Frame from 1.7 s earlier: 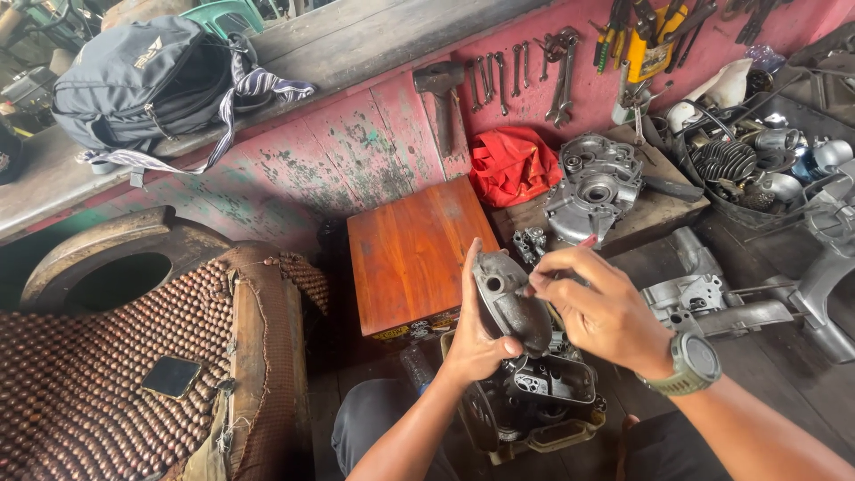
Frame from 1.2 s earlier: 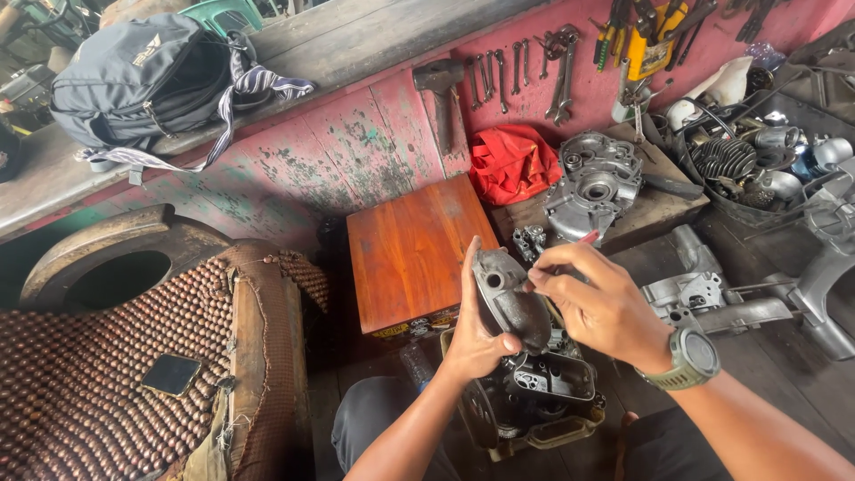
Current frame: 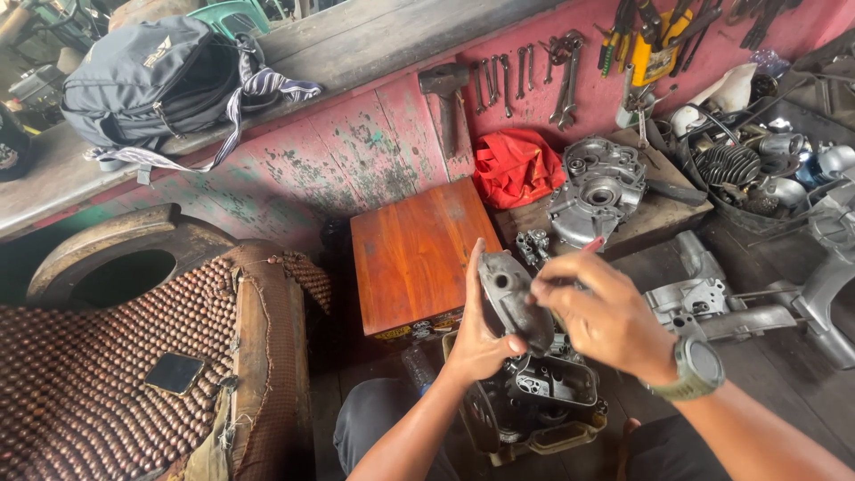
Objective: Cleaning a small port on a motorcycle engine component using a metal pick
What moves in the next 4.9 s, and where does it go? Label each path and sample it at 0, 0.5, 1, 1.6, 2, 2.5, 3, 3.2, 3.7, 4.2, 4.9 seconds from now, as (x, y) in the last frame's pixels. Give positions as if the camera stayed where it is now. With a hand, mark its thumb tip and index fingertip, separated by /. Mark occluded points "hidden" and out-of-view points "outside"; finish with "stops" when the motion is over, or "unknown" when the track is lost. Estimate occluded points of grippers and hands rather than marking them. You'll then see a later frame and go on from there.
grey metal engine cover: (514, 301) (514, 297) (514, 298) (515, 300) (515, 297) (515, 299) (513, 297) (511, 296) (516, 297) (518, 303) (531, 308)
red-handled metal pick: (565, 267) (563, 258) (567, 259) (565, 264) (563, 273) (565, 264) (567, 261) (559, 273) (566, 273) (571, 270) (584, 289)
left hand: (529, 359)/(480, 245) (525, 353)/(483, 240) (520, 347)/(484, 240) (519, 349)/(489, 242) (518, 345)/(486, 243) (516, 343)/(486, 239) (519, 349)/(485, 241) (521, 351)/(480, 240) (527, 348)/(483, 238) (524, 360)/(490, 245) (533, 373)/(502, 247)
right hand: (543, 296)/(543, 303) (552, 279)/(546, 290) (549, 279)/(546, 288) (544, 280)/(546, 288) (538, 295)/(538, 304) (548, 278)/(548, 292) (547, 283)/(546, 292) (539, 302)/(538, 312) (545, 304)/(539, 313) (554, 292)/(552, 298) (567, 314)/(564, 323)

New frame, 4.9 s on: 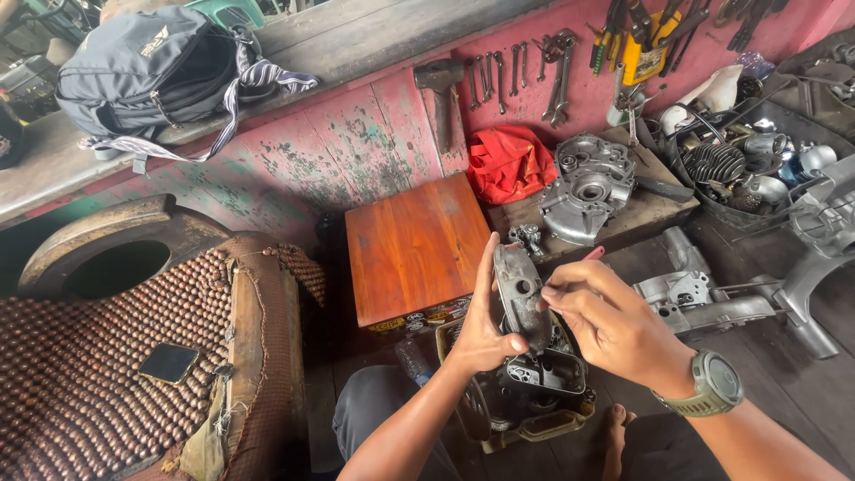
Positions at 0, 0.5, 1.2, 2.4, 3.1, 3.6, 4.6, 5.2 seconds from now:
grey metal engine cover: (521, 295) (518, 289) (516, 290) (511, 290) (549, 279) (560, 266) (559, 267) (559, 279)
red-handled metal pick: (570, 275) (570, 272) (565, 257) (561, 256) (589, 252) (614, 235) (611, 235) (615, 244)
left hand: (522, 356)/(493, 238) (528, 347)/(499, 238) (517, 345)/(493, 231) (511, 346)/(484, 234) (554, 309)/(515, 228) (572, 312)/(520, 212) (575, 316)/(518, 215) (576, 332)/(519, 226)
right hand: (554, 300)/(552, 308) (547, 288)/(549, 293) (552, 279)/(548, 283) (547, 281)/(543, 281) (578, 276)/(572, 275) (599, 252)/(594, 254) (597, 257)/(588, 257) (596, 274)/(590, 273)

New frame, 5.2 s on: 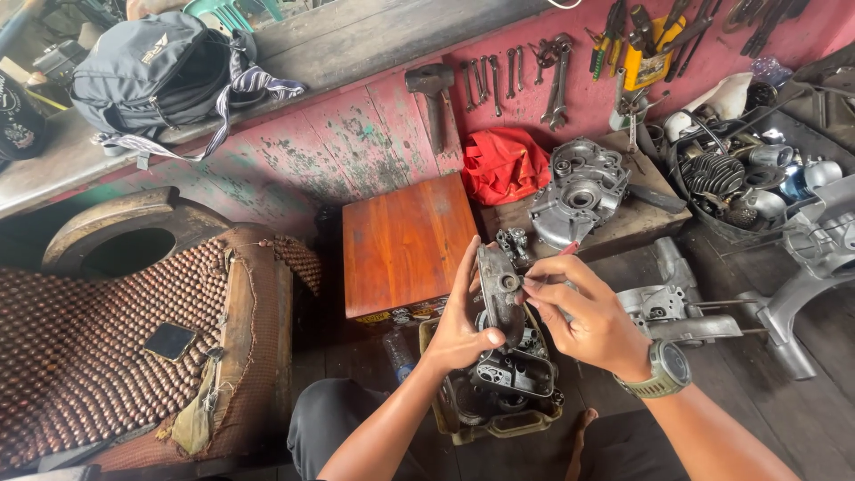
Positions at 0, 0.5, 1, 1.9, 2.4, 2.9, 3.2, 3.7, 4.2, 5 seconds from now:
grey metal engine cover: (501, 295) (495, 302) (481, 300) (480, 298) (478, 296) (468, 288) stops
red-handled metal pick: (549, 267) (540, 275) (522, 273) (529, 275) (529, 270) (522, 266) (527, 270) (524, 269) stops
left hand: (503, 347)/(476, 241) (494, 354)/(470, 244) (479, 352)/(461, 245) (472, 337)/(464, 242) (468, 347)/(460, 242) (459, 336)/(448, 235) (460, 329)/(452, 240) (468, 337)/(456, 240) (464, 331)/(453, 241) (455, 333)/(455, 240)
right hand: (531, 294)/(524, 293) (527, 300)/(517, 294) (507, 304)/(497, 296) (508, 312)/(510, 311) (505, 300)/(499, 304) (499, 283)/(494, 287) (508, 296)/(517, 306) (513, 286)/(502, 286) (507, 284)/(498, 284) (503, 285)/(500, 292)

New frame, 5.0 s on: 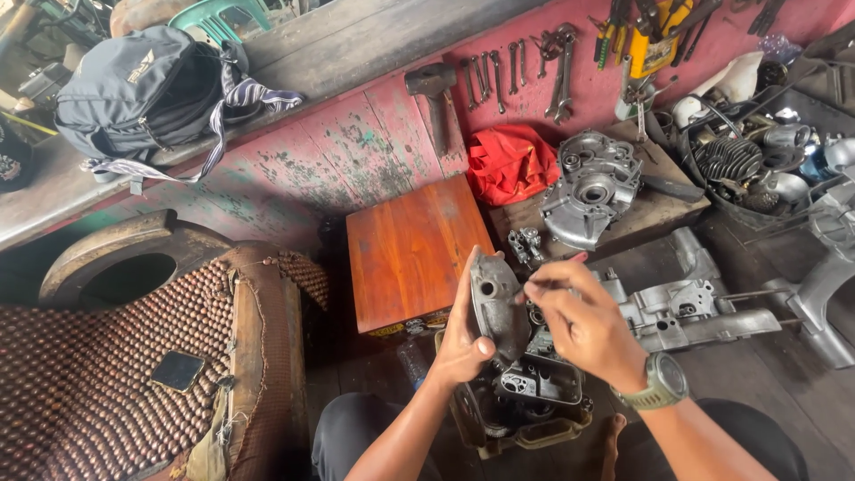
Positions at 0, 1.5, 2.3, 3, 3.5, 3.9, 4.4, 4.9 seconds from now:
grey metal engine cover: (498, 306) (501, 308) (531, 299) (546, 300) (545, 299) (531, 294) (526, 292) (536, 303)
red-handled metal pick: (552, 275) (552, 281) (578, 272) (594, 271) (594, 271) (575, 270) (574, 270) (584, 276)
left hand: (490, 355)/(477, 248) (492, 355)/(476, 250) (531, 343)/(499, 243) (549, 342)/(510, 240) (547, 338)/(512, 241) (534, 334)/(502, 238) (524, 331)/(495, 237) (535, 340)/(507, 249)
right hand: (533, 294)/(530, 303) (536, 312)/(537, 307) (561, 307)/(555, 297) (578, 302)/(567, 288) (577, 302)/(572, 292) (554, 302)/(550, 299) (564, 293)/(560, 293) (570, 302)/(562, 300)

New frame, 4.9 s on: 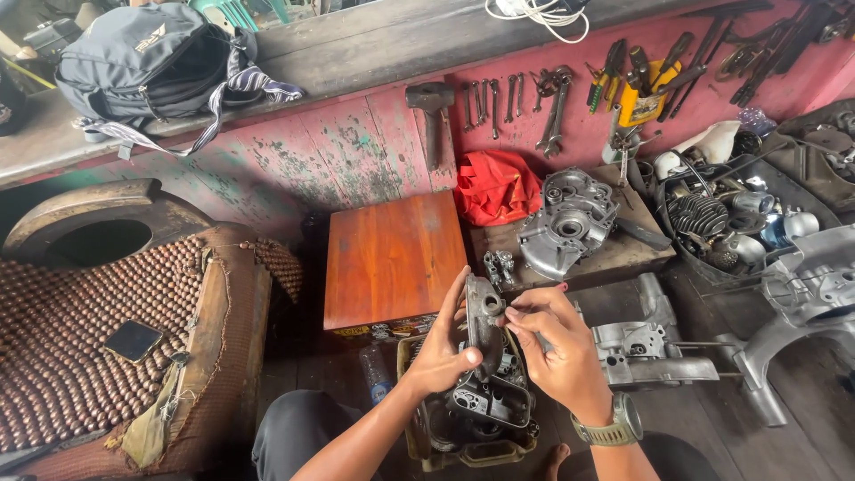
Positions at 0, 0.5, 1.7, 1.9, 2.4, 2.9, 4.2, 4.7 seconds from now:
right hand: (517, 325)/(511, 321) (510, 332)/(511, 331) (508, 338)/(508, 337) (500, 347)/(500, 342) (512, 337)/(510, 337) stops

